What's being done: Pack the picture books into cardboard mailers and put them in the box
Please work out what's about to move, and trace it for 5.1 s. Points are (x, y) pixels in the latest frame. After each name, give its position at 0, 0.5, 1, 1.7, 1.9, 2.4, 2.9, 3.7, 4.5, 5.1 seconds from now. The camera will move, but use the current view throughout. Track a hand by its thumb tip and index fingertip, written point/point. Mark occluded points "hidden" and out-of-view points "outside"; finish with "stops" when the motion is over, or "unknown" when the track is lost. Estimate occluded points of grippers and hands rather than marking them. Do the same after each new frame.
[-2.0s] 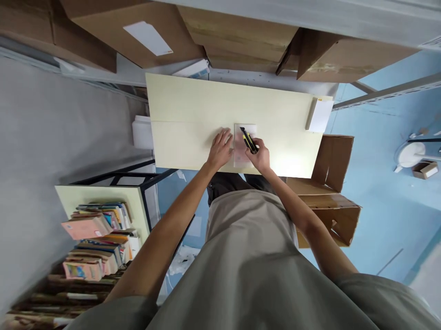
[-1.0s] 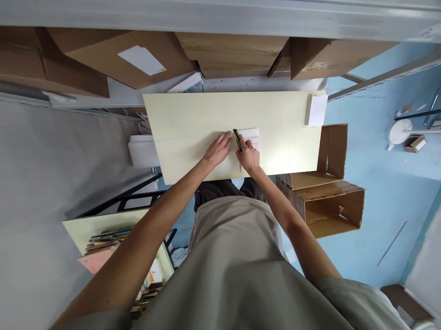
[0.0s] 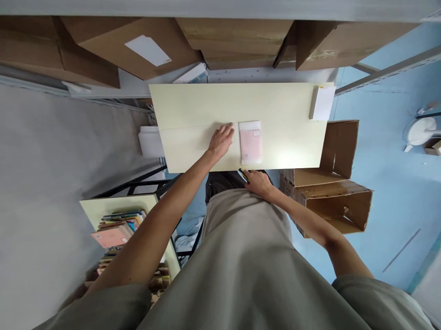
yellow and black utility knife: (244, 175) (318, 109) outside outside stops
pink picture book with white foam wrap: (251, 144) (251, 144) (251, 144) (251, 141) (253, 141) (241, 132) (198, 128) (141, 132) (132, 132) (175, 118)
left hand: (230, 141)/(236, 131) (260, 111)/(264, 94) outside (243, 152)/(245, 141) (248, 152)/(249, 142) (228, 134)/(228, 129) (183, 134)/(192, 144) (117, 147)/(124, 126) (87, 142)/(120, 132) (170, 128)/(166, 122)
right hand: (249, 182)/(245, 172) (309, 125)/(311, 99) outside (262, 145)/(260, 145) (257, 144)/(259, 144) (249, 138)/(241, 127) (212, 122)/(209, 107) (115, 143)/(148, 145) (126, 129)/(138, 123) (168, 115)/(175, 116)

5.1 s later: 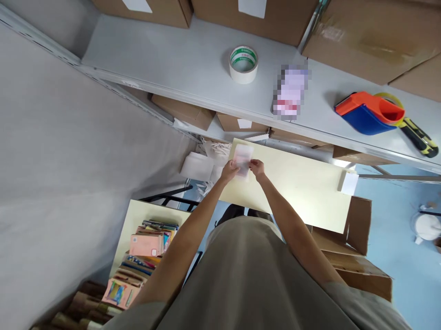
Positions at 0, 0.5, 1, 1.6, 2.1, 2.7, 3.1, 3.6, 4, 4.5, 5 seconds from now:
left hand: (240, 168)/(237, 163) (241, 169)/(236, 165) (224, 199)/(222, 196) outside/(145, 312) outside outside outside outside outside outside outside
right hand: (245, 161)/(248, 162) (255, 159)/(254, 158) (239, 169)/(239, 167) (173, 259)/(175, 246) outside outside outside outside outside outside outside

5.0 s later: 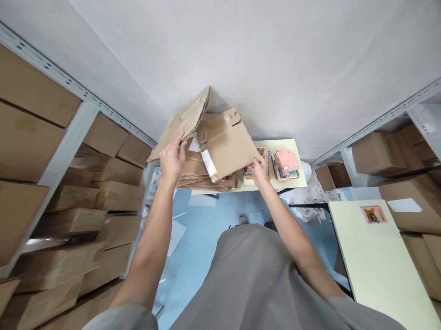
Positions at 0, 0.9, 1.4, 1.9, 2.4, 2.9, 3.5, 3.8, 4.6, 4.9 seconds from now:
small cardboard mailer box: (227, 144) (380, 219) (427, 265) (421, 271) (416, 266) (419, 270) (418, 267) (421, 267) (406, 270) (402, 266)
large flattened cardboard boxes: (181, 126) (245, 150) hidden hidden hidden hidden hidden hidden hidden hidden
left hand: (186, 142)/(184, 134) (339, 192)/(337, 185) (384, 230)/(387, 226) (395, 240)/(392, 238) (405, 247)/(389, 236) (398, 247)/(408, 238) (398, 247)/(395, 240) (404, 245)/(397, 240) (398, 247)/(382, 239) (399, 246)/(380, 239)
right hand: (250, 155)/(254, 157) (432, 250)/(418, 242) outside outside/(430, 299) (437, 292)/(422, 291) (428, 291)/(437, 289) (434, 289)/(434, 284) (438, 288)/(433, 283) (440, 300)/(402, 276) (431, 292)/(404, 280)

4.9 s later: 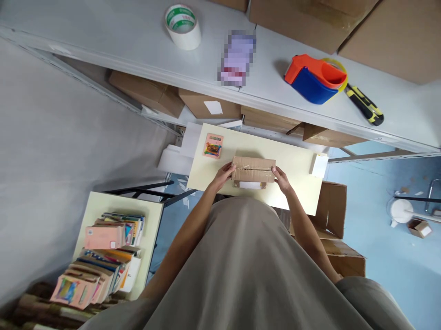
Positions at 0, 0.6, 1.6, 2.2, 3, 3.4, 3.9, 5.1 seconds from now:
small cardboard mailer box: (253, 171) (253, 173) (261, 159) (261, 159) (256, 145) (257, 155) (254, 170) (255, 169)
orange and blue tape dispenser: (316, 80) (316, 80) (297, 107) (265, 167) (264, 171) (265, 175) (287, 174) (264, 166)
left hand: (237, 165)/(235, 163) (238, 165)/(233, 160) (278, 140)/(277, 132) (259, 184)/(256, 182) (248, 130)/(241, 130) (239, 158)/(241, 156) (242, 173)/(236, 156) (241, 164)/(243, 165)
right hand: (272, 167)/(268, 165) (271, 168)/(274, 164) (290, 120)/(299, 112) (260, 176)/(261, 172) (257, 177)/(263, 176) (257, 182)/(267, 179) (282, 183)/(289, 177) (261, 169)/(268, 167)

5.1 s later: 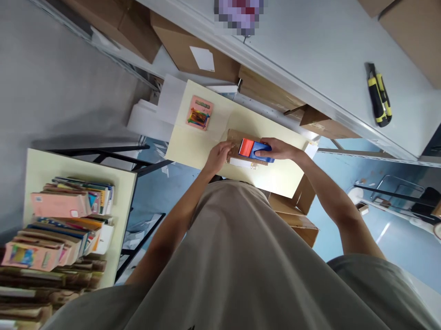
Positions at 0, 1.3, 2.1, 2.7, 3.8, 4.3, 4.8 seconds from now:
orange and blue tape dispenser: (256, 150) (257, 150) (252, 150) (251, 149) (292, 164) (281, 161) (281, 156)
left hand: (231, 144)/(233, 144) (219, 137)/(220, 140) (227, 139)/(227, 144) (233, 142)/(233, 143) (235, 144)/(233, 143) (233, 144)/(232, 145) (236, 145)/(234, 151)
right hand: (254, 155)/(261, 152) (252, 155)/(263, 153) (246, 152)/(257, 153) (245, 152)/(256, 154) (283, 166)/(292, 169) (281, 163)/(286, 166) (283, 151)/(276, 161)

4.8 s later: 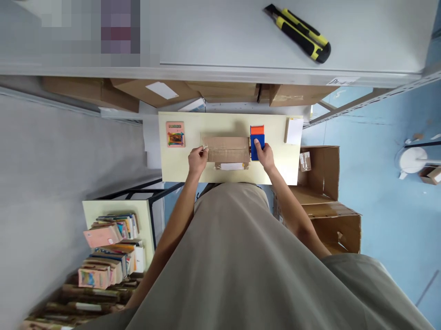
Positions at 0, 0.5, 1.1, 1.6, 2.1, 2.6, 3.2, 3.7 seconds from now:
small cardboard mailer box: (228, 152) (228, 152) (228, 152) (231, 148) (233, 151) (234, 140) (230, 138) (231, 145)
orange and blue tape dispenser: (258, 143) (257, 141) (206, 7) (213, 14) stops
left hand: (207, 150)/(206, 155) (203, 146)/(203, 145) (201, 59)/(207, 26) (202, 142)/(204, 143) (209, 147)/(208, 153) (207, 160)/(207, 152) (194, 131)/(201, 131) (211, 159)/(202, 137)
right hand: (250, 138)/(254, 150) (253, 141)/(261, 145) (191, 27)/outside (238, 129)/(254, 118) (244, 146)/(247, 150) (249, 152)/(254, 152) (247, 138)/(249, 135) (239, 147)/(248, 144)

